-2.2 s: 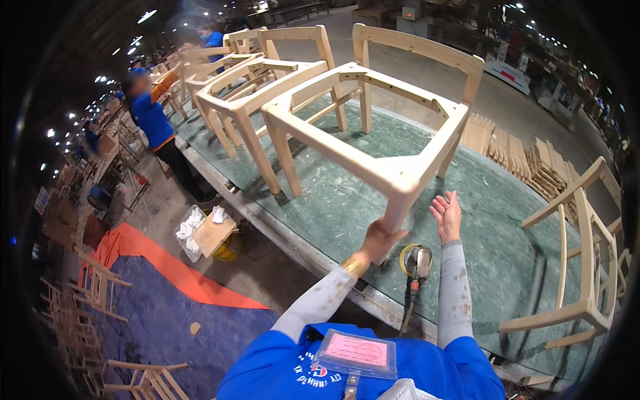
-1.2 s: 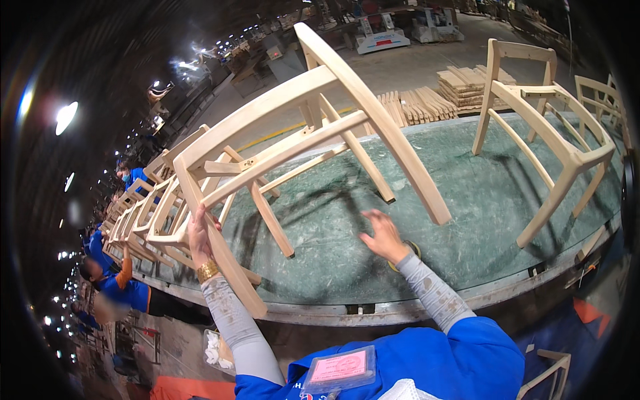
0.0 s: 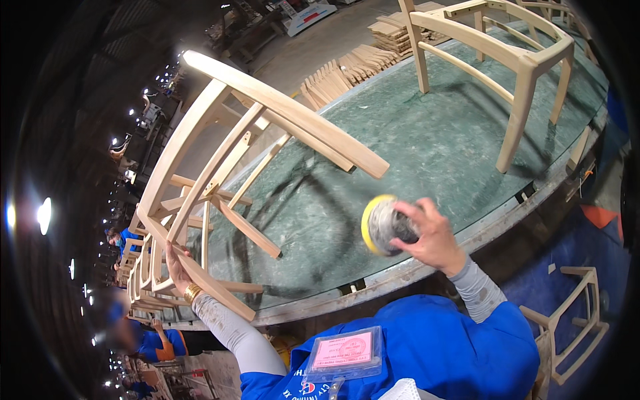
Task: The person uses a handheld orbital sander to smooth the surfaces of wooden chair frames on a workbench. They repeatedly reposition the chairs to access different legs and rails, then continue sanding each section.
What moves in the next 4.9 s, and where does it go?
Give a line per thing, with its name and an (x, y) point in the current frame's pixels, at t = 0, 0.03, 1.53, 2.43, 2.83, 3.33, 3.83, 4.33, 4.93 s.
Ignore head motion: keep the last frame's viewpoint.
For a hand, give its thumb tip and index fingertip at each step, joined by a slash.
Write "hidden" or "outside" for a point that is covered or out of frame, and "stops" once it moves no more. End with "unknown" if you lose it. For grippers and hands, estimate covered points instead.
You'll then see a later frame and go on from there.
wooden chair frame: (245, 170) (247, 170) (253, 166) (248, 162) (250, 156) (242, 150) (222, 183) (215, 201) (208, 201)
orbital sander with yellow pad: (389, 225) (394, 216) (409, 179) (395, 161) (301, 107) (288, 104) (312, 245) (214, 217) (198, 159)
left hand: (167, 236)/(175, 239) (167, 236)/(176, 239) (171, 248)/(177, 249) (175, 251)/(179, 250) (180, 258)/(185, 257) (186, 257)/(188, 254) (181, 251)/(185, 246) (187, 259)/(192, 252) (203, 260)/(194, 250)
right hand: (395, 240)/(394, 204) (399, 233)/(400, 197) (416, 194)/(415, 160) (405, 173)/(405, 136) (324, 117)/(310, 77) (314, 112)/(296, 74) (343, 242)/(319, 206) (255, 206)/(229, 167) (228, 145)/(203, 109)

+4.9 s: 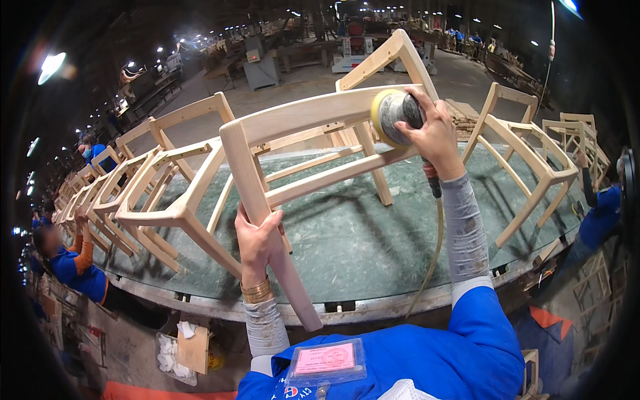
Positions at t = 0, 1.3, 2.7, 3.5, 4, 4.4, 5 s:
wooden chair frame: (335, 155) (333, 154) (324, 162) (328, 172) (333, 155) (336, 144) (346, 147)
orbital sander with yellow pad: (399, 117) (405, 120) (364, 114) (382, 91) (411, 194) (360, 275) (354, 280)
left hand: (280, 211)/(264, 196) (282, 215)/(265, 199) (290, 222)/(271, 206) (296, 230)/(278, 214) (257, 188)/(264, 188) (243, 176)/(257, 182) (241, 175)/(257, 180)
right hand: (401, 125)/(410, 90) (407, 124)/(416, 88) (372, 119)/(378, 77) (384, 91)/(391, 50) (410, 204)/(432, 165) (359, 280)/(366, 253) (355, 282)/(354, 264)

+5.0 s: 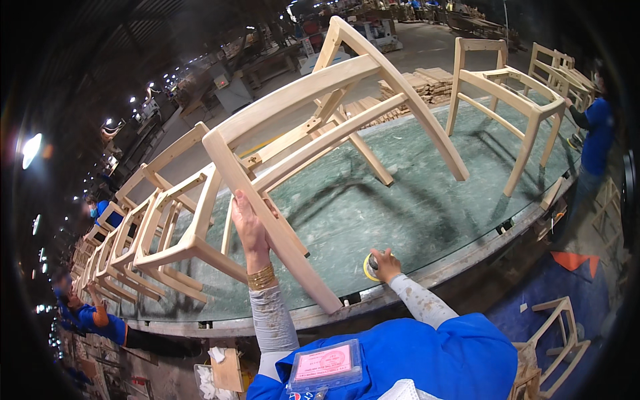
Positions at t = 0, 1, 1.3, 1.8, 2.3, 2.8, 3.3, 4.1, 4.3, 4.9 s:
wooden chair frame: (325, 140) (298, 175) (286, 174) (291, 167) (283, 177) stops
orbital sander with yellow pad: (375, 266) hidden hidden (382, 264) (327, 284) (323, 295) (324, 295) (337, 286) (351, 277) (332, 258)
left hand: (235, 194)/(252, 195) (249, 186)/(270, 183) (248, 181)/(270, 179) (244, 161)/(259, 162) (256, 170)/(269, 164) (261, 173)/(272, 167) (261, 175)/(273, 170) (263, 180)/(275, 174) (264, 179)/(277, 173) (270, 180)/(279, 177)
right hand: (376, 267)/(371, 250) (366, 251)/(333, 263) (359, 266)/(361, 247) (381, 269)/(381, 245) (338, 299)/(333, 270) (332, 308)/(325, 282) (334, 310)/(325, 284) (347, 301)/(346, 271) (357, 292)/(360, 263) (340, 275)/(338, 244)

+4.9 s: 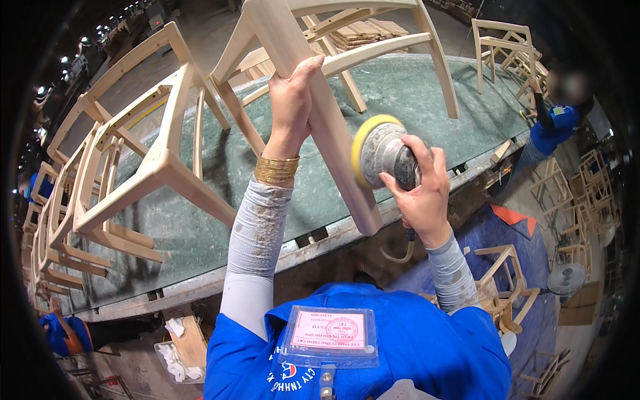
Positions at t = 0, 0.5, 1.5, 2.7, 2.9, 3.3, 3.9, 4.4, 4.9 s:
wooden chair frame: (330, 65) (332, 62) (336, 58) (336, 58) (337, 61) (333, 51) (336, 49) stops
orbital sander with yellow pad: (386, 154) (369, 185) (372, 202) (392, 151) (374, 146) (390, 142) (388, 132) (375, 216) (376, 185)
left hand: (316, 60)/(318, 62) (315, 57)/(317, 59) (313, 52)/(313, 56) (316, 55)/(311, 55) (324, 56)/(323, 58) (311, 46)/(312, 50) (315, 44)/(316, 50) stops
right hand: (387, 176)/(405, 135) (380, 208)/(387, 173) (377, 227)/(384, 191) (396, 174)/(410, 133) (379, 175)/(391, 131) (394, 165)/(412, 124) (391, 155)/(409, 112) (378, 238)/(386, 205) (381, 209)/(394, 168)

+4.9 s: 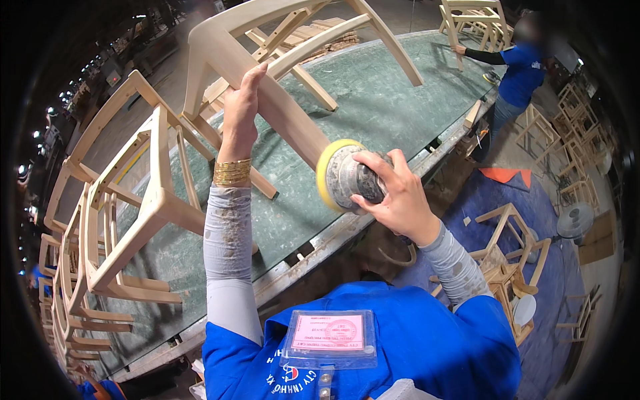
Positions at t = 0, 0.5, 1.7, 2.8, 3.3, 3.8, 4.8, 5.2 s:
wooden chair frame: (285, 65) (285, 61) (280, 64) (311, 56) (307, 44) (298, 42) (302, 49) (302, 50)
orbital sander with yellow pad: (350, 177) (377, 194) (369, 153) (363, 149) (363, 149) (363, 149) (429, 81) (430, 70)
left hand: (262, 66)/(265, 70) (256, 63)/(260, 67) (284, 68)/(283, 72) (261, 156)/(247, 149) (256, 125)/(242, 130) (223, 108)/(217, 121) (222, 100)/(217, 114) (232, 109)/(225, 121)
right hand: (360, 196)/(359, 156) (383, 208)/(384, 169) (369, 154)/(367, 134) (445, 105)/(434, 110) (372, 91)/(381, 68) (349, 153)/(349, 139) (418, 107)/(425, 75) (425, 88)/(428, 59)

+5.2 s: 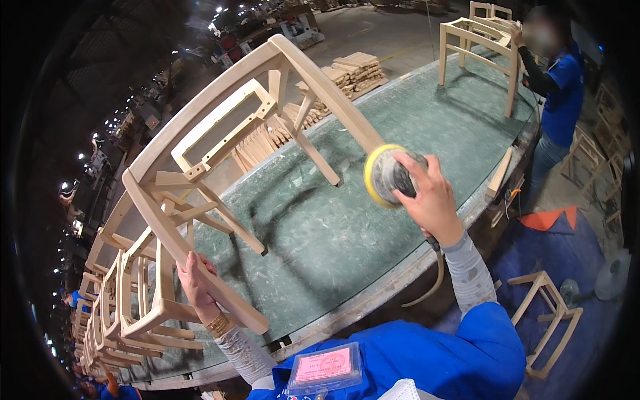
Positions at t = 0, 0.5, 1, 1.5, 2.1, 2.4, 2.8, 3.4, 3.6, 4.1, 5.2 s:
wooden chair frame: (255, 160) (256, 156) (248, 159) (245, 162) (240, 174) (238, 175) (239, 176) (229, 196) (209, 204) (198, 205) (186, 212)
orbital sander with yellow pad: (394, 176) (394, 166) (399, 168) (388, 157) (327, 69) (330, 66) (316, 60) (346, 71) (369, 140) (222, 233) (113, 181)
left hand: (190, 253)/(192, 256) (194, 256)/(194, 257) (198, 257)/(195, 255) (202, 258)/(199, 254) (225, 279)/(214, 269) (227, 278)/(215, 270) (229, 279)/(217, 271) (235, 273)/(225, 267) (215, 263)/(216, 255) (212, 256)/(227, 245) (209, 258)/(225, 247)
right hand: (401, 189)/(398, 151) (402, 183)/(401, 145) (409, 177)/(410, 137) (400, 163)/(399, 120) (341, 66)/(333, 25) (349, 67)/(341, 25) (336, 64)/(327, 23) (359, 69)/(349, 27) (380, 139)/(371, 90) (256, 226)/(230, 181) (138, 151)/(109, 133)

